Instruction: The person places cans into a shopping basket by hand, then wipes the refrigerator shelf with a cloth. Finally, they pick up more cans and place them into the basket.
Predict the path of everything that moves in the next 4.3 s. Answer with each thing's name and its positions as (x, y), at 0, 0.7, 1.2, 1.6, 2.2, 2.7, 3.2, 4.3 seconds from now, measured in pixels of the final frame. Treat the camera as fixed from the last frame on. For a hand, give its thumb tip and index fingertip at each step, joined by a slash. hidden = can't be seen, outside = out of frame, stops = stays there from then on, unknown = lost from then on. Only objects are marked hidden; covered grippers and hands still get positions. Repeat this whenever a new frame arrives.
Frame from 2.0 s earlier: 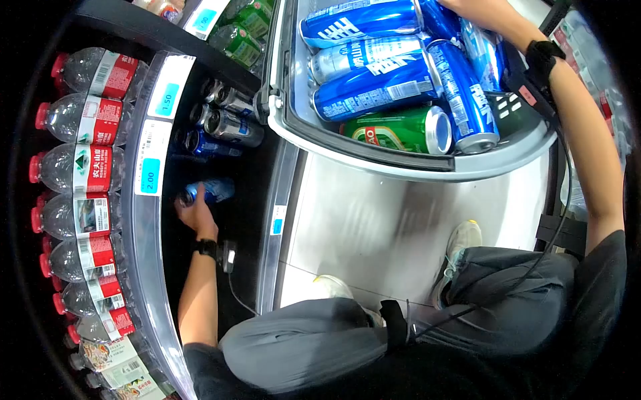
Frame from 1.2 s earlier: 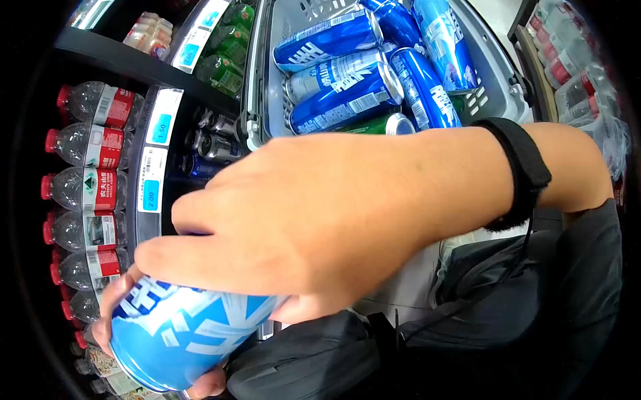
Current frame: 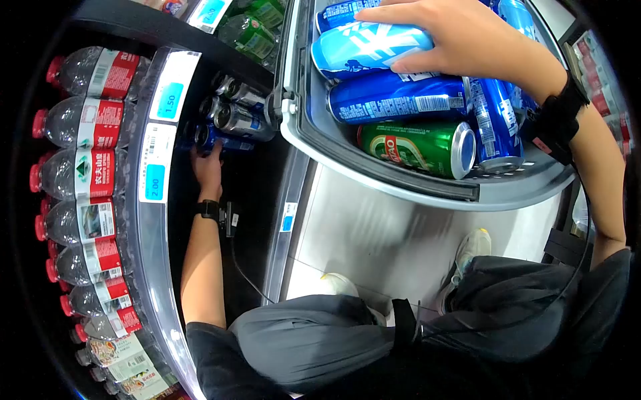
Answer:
light blue beer can: (373, 49) (371, 50) (378, 47) (383, 44) (391, 40) stops
dark blue beer can: (226, 141) (243, 179) (181, 221) (212, 227) (493, 40) (504, 48) (503, 51) (511, 21)
silver beer can with blue band: (245, 121) (245, 121) (245, 121) (245, 121) (245, 121) (245, 121) (242, 134) (240, 297)
left hand: (221, 137)/(200, 138) (252, 175)/(218, 170) (128, 295)/(112, 225) (151, 304)/(97, 170) (246, 156)/(236, 144) (229, 139)/(216, 138) (249, 125)/(228, 129) (128, 289)/(138, 219)
right hand: (406, 64)/(373, 16) (396, 64)/(378, 19) (282, 256)/(179, 88) (391, 295)/outside outside (454, 2)/outside outside (361, 251)/(318, 188)

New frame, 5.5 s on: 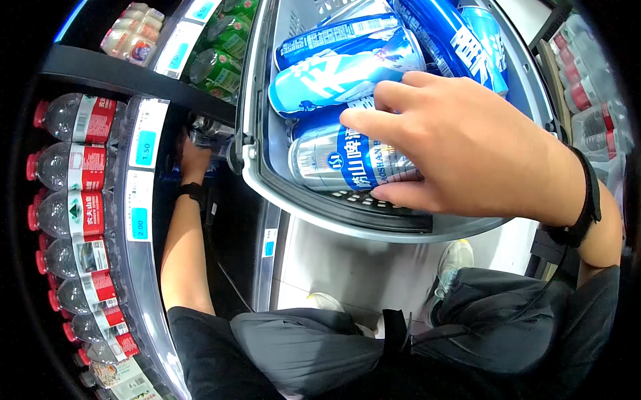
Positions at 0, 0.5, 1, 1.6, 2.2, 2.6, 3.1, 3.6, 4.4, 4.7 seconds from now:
silver beer can with blue band: (359, 160) (356, 162) (379, 155) stops
silver beer can with blue band: (203, 137) (218, 173) (236, 303) (113, 120) outside outside outside hidden hidden hidden
silver beer can with blue band: (220, 129) (220, 129) (220, 129) (220, 129) (220, 129) (220, 129) (220, 129) (220, 129) (234, 141) (235, 150)
left hand: (208, 145)/(189, 124) (223, 176)/(201, 158) (255, 305)/(207, 300) (210, 306)/(131, 222) (158, 341)/(125, 317) (134, 369)/(114, 354) (111, 360)/(97, 339) (204, 356)/(174, 327) (207, 376)/(183, 366) (213, 389)/(189, 379)
right hand: (395, 175)/(362, 116) (384, 178)/(373, 120) (313, 301)/(280, 267) (273, 138)/(189, 5) outside (312, 5)/outside outside (208, 184)/(209, 170) (218, 146)/(204, 137) (223, 149)/(208, 142)

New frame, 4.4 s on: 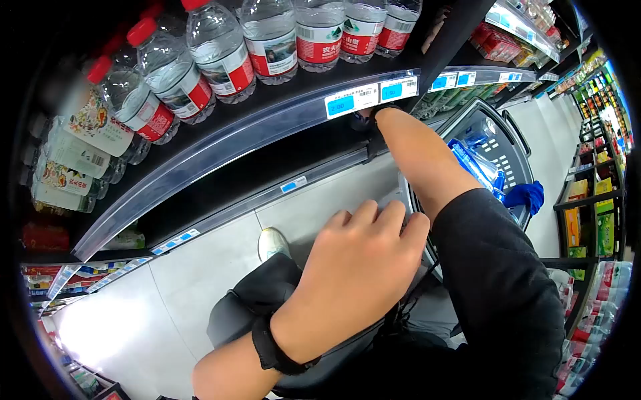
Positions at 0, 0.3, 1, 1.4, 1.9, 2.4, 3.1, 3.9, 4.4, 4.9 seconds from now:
silver beer can with blue band: (363, 120) (356, 124) (337, 210) (530, 130) (508, 152) (496, 145) (492, 138) stops
left hand: (404, 245)/(401, 231) (400, 254)/(396, 240) (417, 313)/(446, 302) (381, 209)/(404, 177) (383, 154)/(386, 136) (378, 152)/(379, 140) (380, 151)/(373, 143) (367, 126)/(360, 110) (374, 101)/(366, 87) (371, 96)/(364, 85)
right hand: (358, 112)/(353, 94) (358, 117)/(350, 99) (360, 221)/(338, 182) (535, 145)/(539, 113) (515, 155)/(522, 139) (500, 151)/(507, 132) (493, 136)/(506, 116) (510, 222)/(521, 212) unknown

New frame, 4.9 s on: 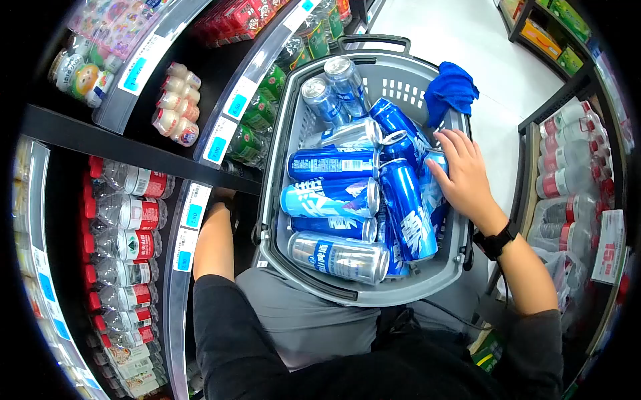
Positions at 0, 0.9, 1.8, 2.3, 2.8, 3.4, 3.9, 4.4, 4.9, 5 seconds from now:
silver beer can with blue band: hidden (251, 271) (355, 114) (351, 108) (336, 116) stops
blue beer can with mountain print: (219, 204) (219, 204) hidden hidden hidden (205, 200) (209, 199) (212, 199) (223, 206) (233, 212)
left hand: (237, 166)/(227, 163) (241, 281)/(234, 257) (335, 117)/(309, 87) (322, 106)/(300, 88) (253, 168)/(251, 161) (215, 208)/(196, 204) (204, 191)/(189, 180) (203, 190)/(186, 179) (228, 209)/(216, 196) (236, 218)/(222, 202)
right hand: (431, 160)/(440, 132) (431, 164)/(441, 139) (435, 165)/(446, 145) (432, 165)/(443, 144) (427, 164)/(437, 145) (428, 166)/(437, 150) (428, 169)/(437, 148) stops

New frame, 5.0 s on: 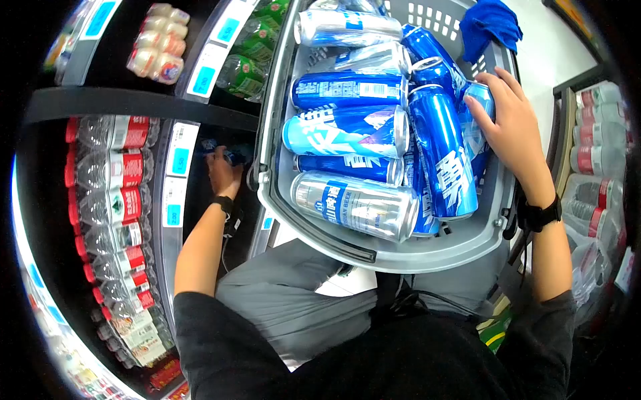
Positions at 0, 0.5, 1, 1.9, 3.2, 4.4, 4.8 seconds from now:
blue beer can with mountain print: (236, 155) (251, 224) (195, 240) (445, 23) (443, 28) stops
dark blue beer can: (207, 146) (207, 146) (207, 146) (207, 146) (207, 146) (210, 172) (237, 308)
left hand: (239, 162)/(224, 145) (241, 240)/(234, 213) (186, 282)/(151, 238) (459, 21)/outside (222, 168)/(216, 157) (213, 174)/(195, 171) (249, 298)/(225, 293)
right hand: (472, 97)/(483, 77) (471, 100)/(481, 78) (471, 100)/(484, 83) (478, 102)/(485, 99) (473, 99)/(480, 82) (470, 98)/(480, 86) (472, 99)/(483, 90)

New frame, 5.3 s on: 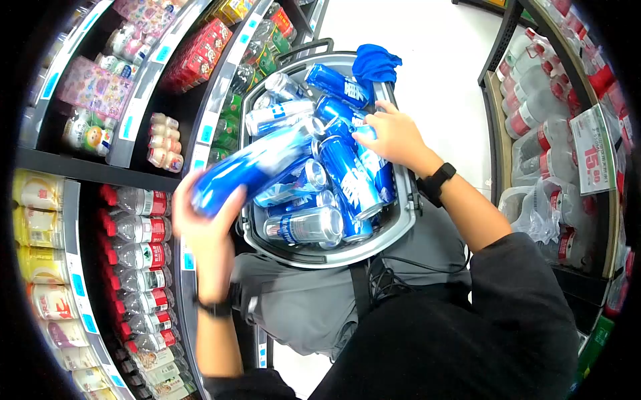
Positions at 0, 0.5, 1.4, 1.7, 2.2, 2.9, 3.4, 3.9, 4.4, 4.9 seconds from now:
dark blue beer can: (257, 165) (341, 100) (330, 103) (330, 103) (330, 103) (330, 103) hidden hidden hidden hidden
gray plastic shopping basket: (327, 162) (327, 162) (322, 159) (324, 156) (325, 148) (341, 129) (334, 118) stops
blue cloth: (376, 65) (376, 65) (362, 67) (363, 67) (377, 67) (340, 73) (261, 308) (228, 257) (246, 213) (243, 216)
left hand: (239, 191)/(205, 170) (330, 92)/(312, 79) (300, 241)/(289, 237) (305, 243)/(287, 240) (284, 227)/(269, 220) (284, 211)/(271, 209) (263, 318)/(266, 312) (261, 334)/(261, 331) (285, 371)/(286, 369) (289, 369)/(291, 367)
right hand: (359, 135)/(370, 124) (358, 134)/(371, 124) (349, 67)/(351, 38) (356, 69)/(352, 48) (368, 64)/(371, 45) (328, 48)/(317, 33) (242, 300)/(235, 296) (219, 252)/(213, 245) (247, 214)/(241, 204) (249, 224)/(245, 216)

